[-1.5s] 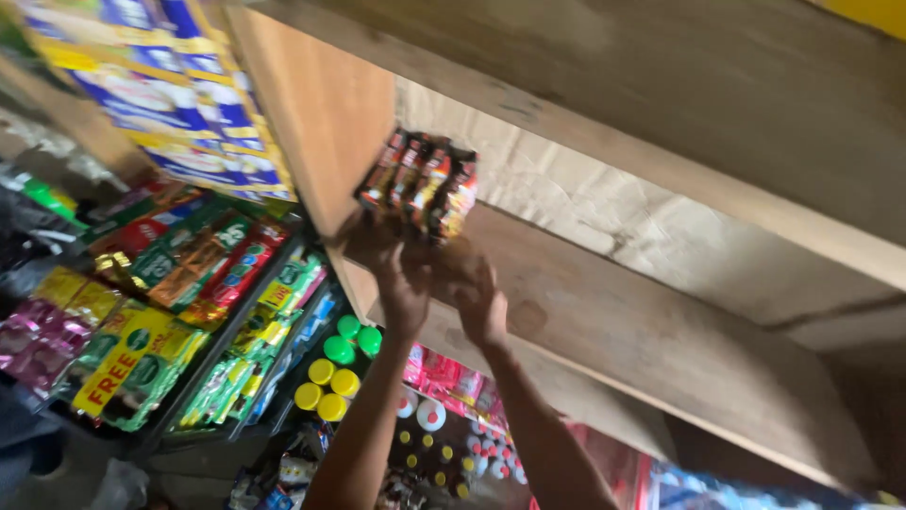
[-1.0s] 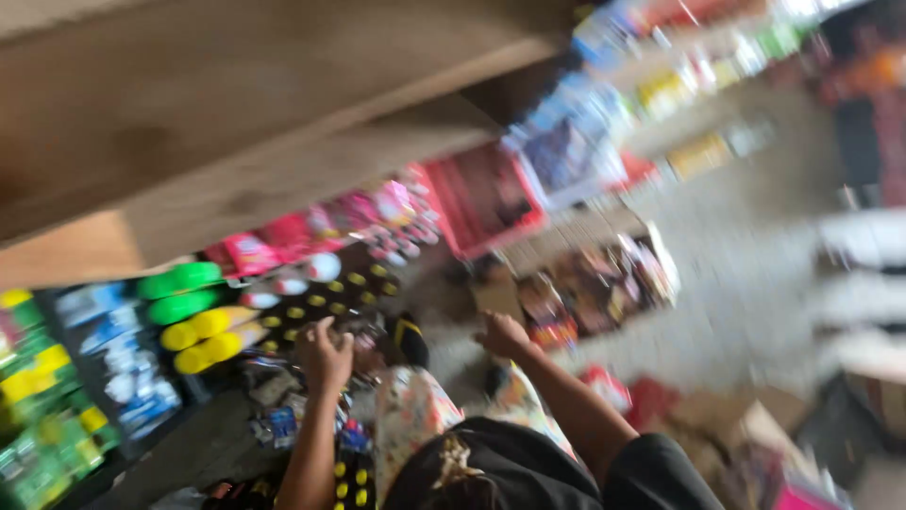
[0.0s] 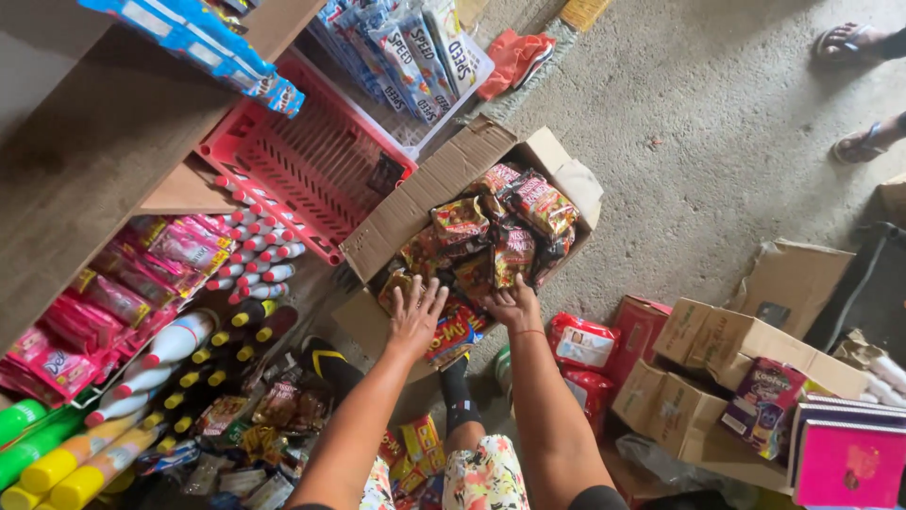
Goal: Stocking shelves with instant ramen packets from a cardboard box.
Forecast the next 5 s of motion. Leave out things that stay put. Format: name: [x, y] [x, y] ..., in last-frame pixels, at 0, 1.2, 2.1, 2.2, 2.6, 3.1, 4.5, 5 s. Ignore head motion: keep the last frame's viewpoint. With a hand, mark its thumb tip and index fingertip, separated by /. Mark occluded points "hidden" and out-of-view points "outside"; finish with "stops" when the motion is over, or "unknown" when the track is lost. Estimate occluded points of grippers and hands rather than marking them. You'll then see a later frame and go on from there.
dark Nissin Ramen packet: [512, 255] [490, 457] outside outside outside [477, 434] outside outside
dark Nissin Ramen packet: [403, 288] [399, 444] [402, 466] [404, 464] [405, 507] outside [386, 385] [410, 432]
left hand: [425, 314]/[441, 283] [417, 401]/[418, 382] [394, 445]/[364, 380] [398, 435]/[396, 375] outside outside outside/[209, 501] outside
right hand: [519, 271]/[505, 274] [532, 416]/[521, 371] [582, 408]/[568, 424] [578, 415]/[558, 422] [580, 389]/[565, 393] [552, 378]/[538, 349] [449, 445]/[446, 429] [481, 437]/[475, 431]

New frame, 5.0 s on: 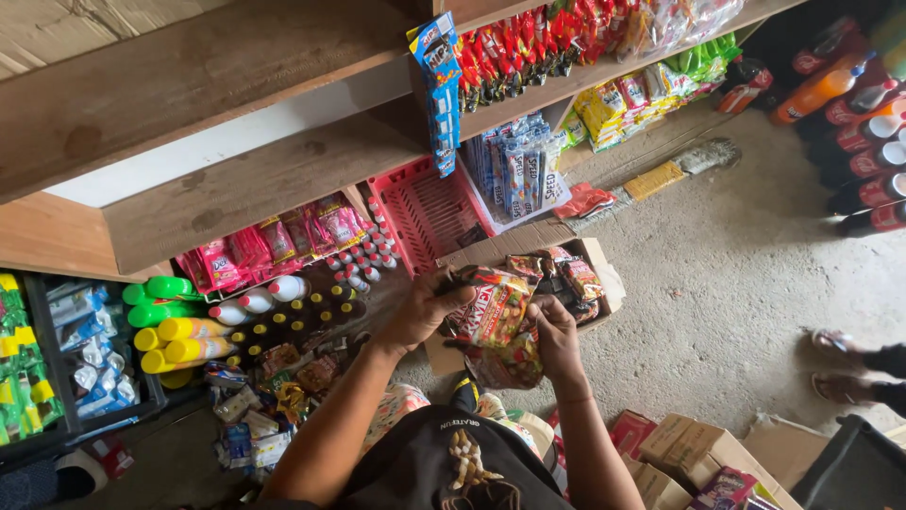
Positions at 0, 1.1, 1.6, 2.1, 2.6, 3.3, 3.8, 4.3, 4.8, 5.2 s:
dark Nissin Ramen packet: [507, 363] [484, 371] [480, 351] [469, 355] [492, 352] [494, 338] [488, 318] [524, 258] [452, 242] [378, 192]
dark Nissin Ramen packet: [488, 309] [464, 271] [448, 268] [452, 283] [455, 287] [441, 298] [470, 236] [468, 286] [421, 245] [262, 235]
left hand: [470, 289]/[480, 281] [409, 237]/[420, 254] [386, 233]/[392, 242] [405, 246]/[419, 246] [414, 243]/[417, 250] [450, 249]/[454, 253] [461, 292]/[415, 216] [495, 313]/[490, 297] [446, 265]/[435, 250] [294, 257]/[206, 245]
right hand: [533, 306]/[529, 306] [507, 310]/[494, 313] [499, 312]/[496, 319] [486, 303]/[476, 296] [506, 314]/[500, 317] [481, 322]/[489, 252] [489, 269]/[485, 248] [587, 245]/[541, 234] [456, 303]/[447, 260] [387, 208]/[387, 198]

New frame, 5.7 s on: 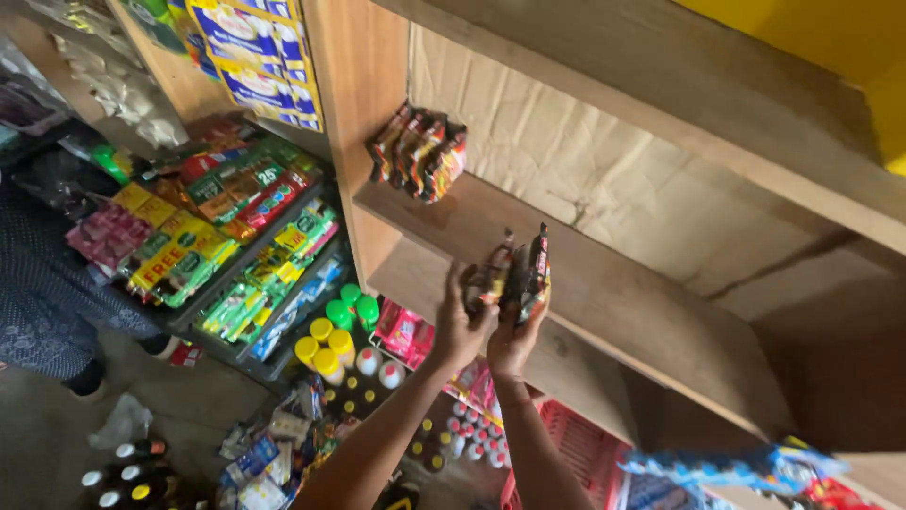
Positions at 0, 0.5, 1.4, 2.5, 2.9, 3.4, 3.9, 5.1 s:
dark Nissin Ramen packet: [532, 276] [491, 180] [493, 159] hidden hidden hidden hidden hidden
dark Nissin Ramen packet: [491, 278] [479, 194] [477, 170] hidden hidden hidden hidden hidden
left hand: [489, 297]/[454, 261] [478, 215]/[468, 193] [470, 199]/[435, 172] [397, 478]/[396, 450] outside outside outside outside
right hand: [518, 304]/[539, 285] [480, 219]/[504, 206] [473, 210]/[512, 185] outside outside outside outside outside

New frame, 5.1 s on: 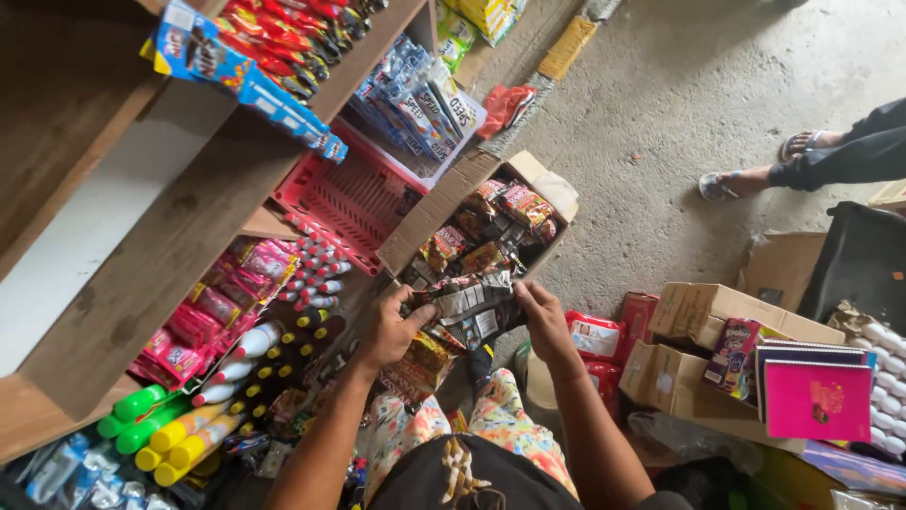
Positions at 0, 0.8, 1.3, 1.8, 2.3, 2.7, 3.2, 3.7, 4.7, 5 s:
dark Nissin Ramen packet: [418, 368] [349, 381] [346, 401] [376, 413] [392, 371] [364, 285] [364, 300] [367, 312] [360, 326] [353, 332]
dark Nissin Ramen packet: [474, 305] [401, 338] [407, 303] [441, 312] [461, 287] [473, 395] [445, 384] [450, 393] [444, 385] [448, 372]
left hand: [432, 309]/[429, 301] [333, 322]/[347, 332] [322, 329]/[306, 285] [377, 330]/[382, 330] [373, 308]/[383, 313] [289, 283]/[307, 293] [310, 299]/[314, 305] [289, 310]/[294, 318] [274, 340]/[288, 354] [310, 364]/[307, 336]
right hand: [521, 287]/[506, 288] [461, 312]/[441, 256] [445, 310]/[428, 300] [508, 259]/[491, 269] [530, 243]/[511, 254] [443, 317]/[436, 301] [405, 304]/[397, 300] [415, 314]/[403, 296] [407, 289]/[402, 286] [401, 287]/[406, 291]

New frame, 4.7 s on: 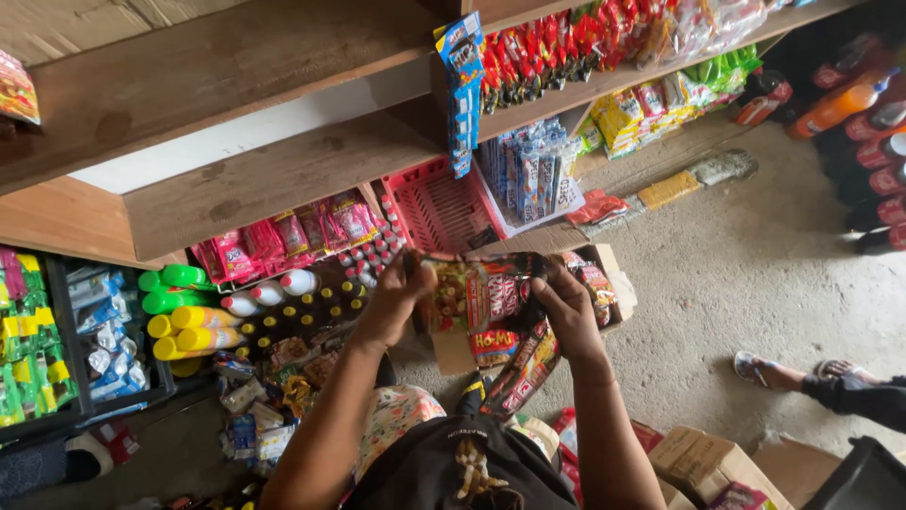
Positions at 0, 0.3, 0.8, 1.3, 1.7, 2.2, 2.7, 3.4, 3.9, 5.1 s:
dark Nissin Ramen packet: [477, 293] [463, 296] [446, 260] [390, 233] [333, 221] [114, 150] outside [21, 85] hidden hidden
dark Nissin Ramen packet: [524, 371] [513, 366] [484, 258] [394, 231] [293, 229] outside outside outside hidden hidden
dark Nissin Ramen packet: hidden hidden hidden hidden hidden hidden hidden hidden [499, 257] [533, 274]
dark Nissin Ramen packet: hidden hidden hidden hidden hidden hidden hidden hidden [522, 287] [564, 303]
left hand: [422, 264]/[417, 283] [436, 296]/[436, 278] [426, 284]/[422, 267] [417, 264]/[398, 247] [369, 247]/[346, 233] [142, 186]/[117, 165] [19, 90]/[17, 72] [75, 138]/[20, 119] [301, 314]/[293, 303] [500, 294]/[491, 289]
right hand: [537, 282]/[535, 278] [522, 282]/[521, 288] [551, 256]/[501, 247] [489, 257]/[493, 269] [386, 276]/[398, 213] [171, 187]/[146, 119] [68, 74]/[54, 34] [90, 136]/[98, 61] [361, 311]/[372, 300] [568, 347]/[567, 345]

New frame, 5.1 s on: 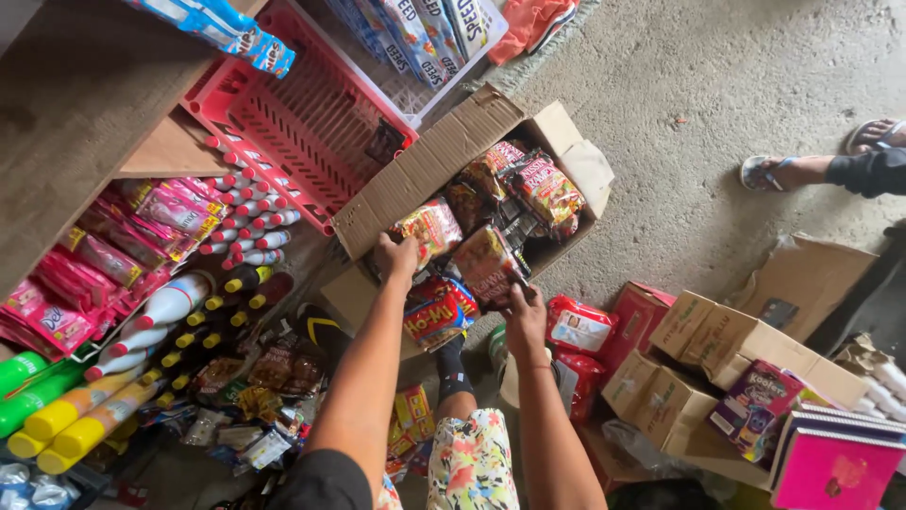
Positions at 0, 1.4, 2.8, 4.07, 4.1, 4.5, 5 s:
dark Nissin Ramen packet: [428, 231] outside outside outside outside outside outside
dark Nissin Ramen packet: [486, 264] outside outside outside outside outside outside
left hand: [409, 239]/[396, 235] outside outside outside outside outside outside
right hand: [517, 287]/[516, 283] [395, 395]/[315, 420] outside outside outside [222, 479]/[229, 437] outside

